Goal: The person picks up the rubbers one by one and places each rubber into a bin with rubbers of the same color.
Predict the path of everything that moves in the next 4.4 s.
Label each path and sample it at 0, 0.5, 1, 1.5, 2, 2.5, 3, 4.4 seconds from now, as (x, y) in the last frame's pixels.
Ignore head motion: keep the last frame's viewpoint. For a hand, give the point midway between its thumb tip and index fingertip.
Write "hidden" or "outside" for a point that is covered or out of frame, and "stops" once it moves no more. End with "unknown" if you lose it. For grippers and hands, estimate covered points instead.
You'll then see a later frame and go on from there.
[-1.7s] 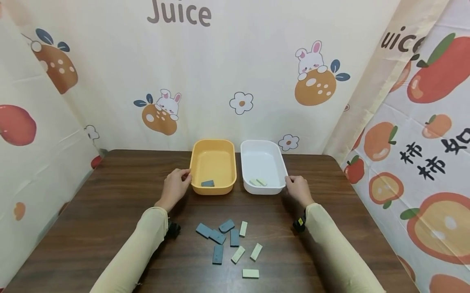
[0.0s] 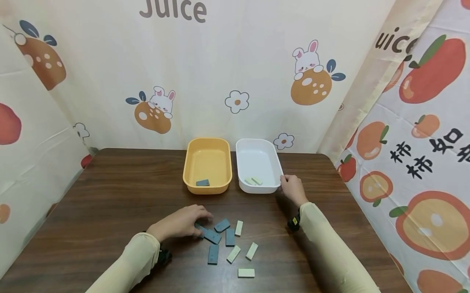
dark blue-gray rubber: (201, 230) (201, 231) (202, 231) (201, 232) (202, 231) (201, 231) (197, 228) (195, 179)
left hand: (207, 228) (203, 237) (202, 238) (202, 238) (203, 238) (204, 238) (201, 232) (198, 180)

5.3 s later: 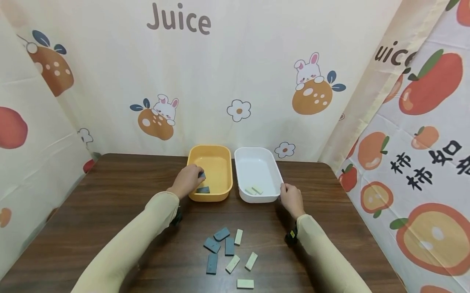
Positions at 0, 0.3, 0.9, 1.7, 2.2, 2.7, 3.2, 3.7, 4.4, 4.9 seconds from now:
left hand: (203, 178) (201, 181) (201, 181) (202, 175) (199, 174) (193, 174) (188, 175) (186, 177) stops

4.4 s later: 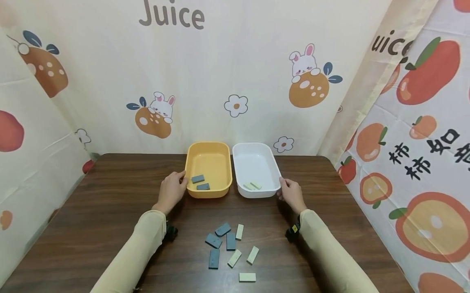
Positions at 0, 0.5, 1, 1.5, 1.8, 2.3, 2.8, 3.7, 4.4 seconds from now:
right hand: (280, 182) (286, 177) (272, 185) (257, 200) (250, 210) (240, 226) (236, 237) (238, 237) (239, 232)

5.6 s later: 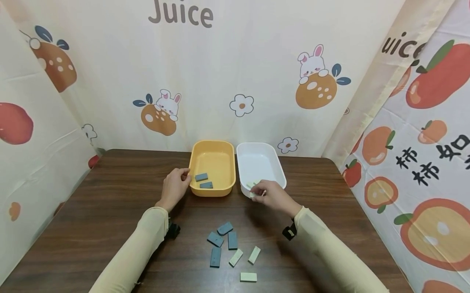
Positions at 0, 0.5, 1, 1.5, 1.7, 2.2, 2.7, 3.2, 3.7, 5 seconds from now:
pale green rubber: (255, 195) (262, 181) (263, 177) (263, 182) stops
right hand: (252, 198) (258, 184) (261, 179) (263, 180) (263, 181) (261, 178) (264, 174) (273, 170) (281, 171) (285, 181)

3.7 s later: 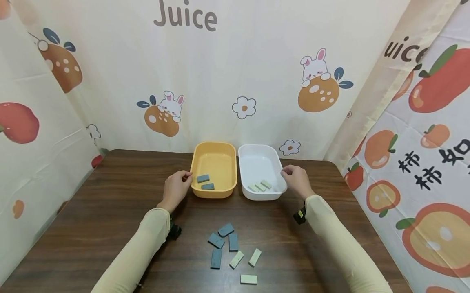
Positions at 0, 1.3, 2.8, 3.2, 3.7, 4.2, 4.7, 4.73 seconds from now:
left hand: (191, 176) (191, 176) (217, 204) (221, 222) (221, 235) (220, 241) stops
right hand: (283, 173) (286, 184) stops

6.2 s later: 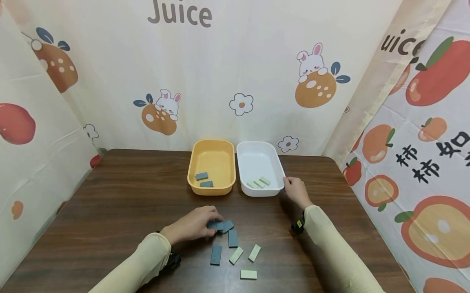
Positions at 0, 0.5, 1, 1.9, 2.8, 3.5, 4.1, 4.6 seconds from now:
dark blue-gray rubber: (216, 225) (216, 215) (212, 197) (211, 178) (221, 182) stops
left hand: (219, 228) (219, 218) (216, 197) (213, 178) (222, 184) (219, 179) (212, 171) (206, 169)

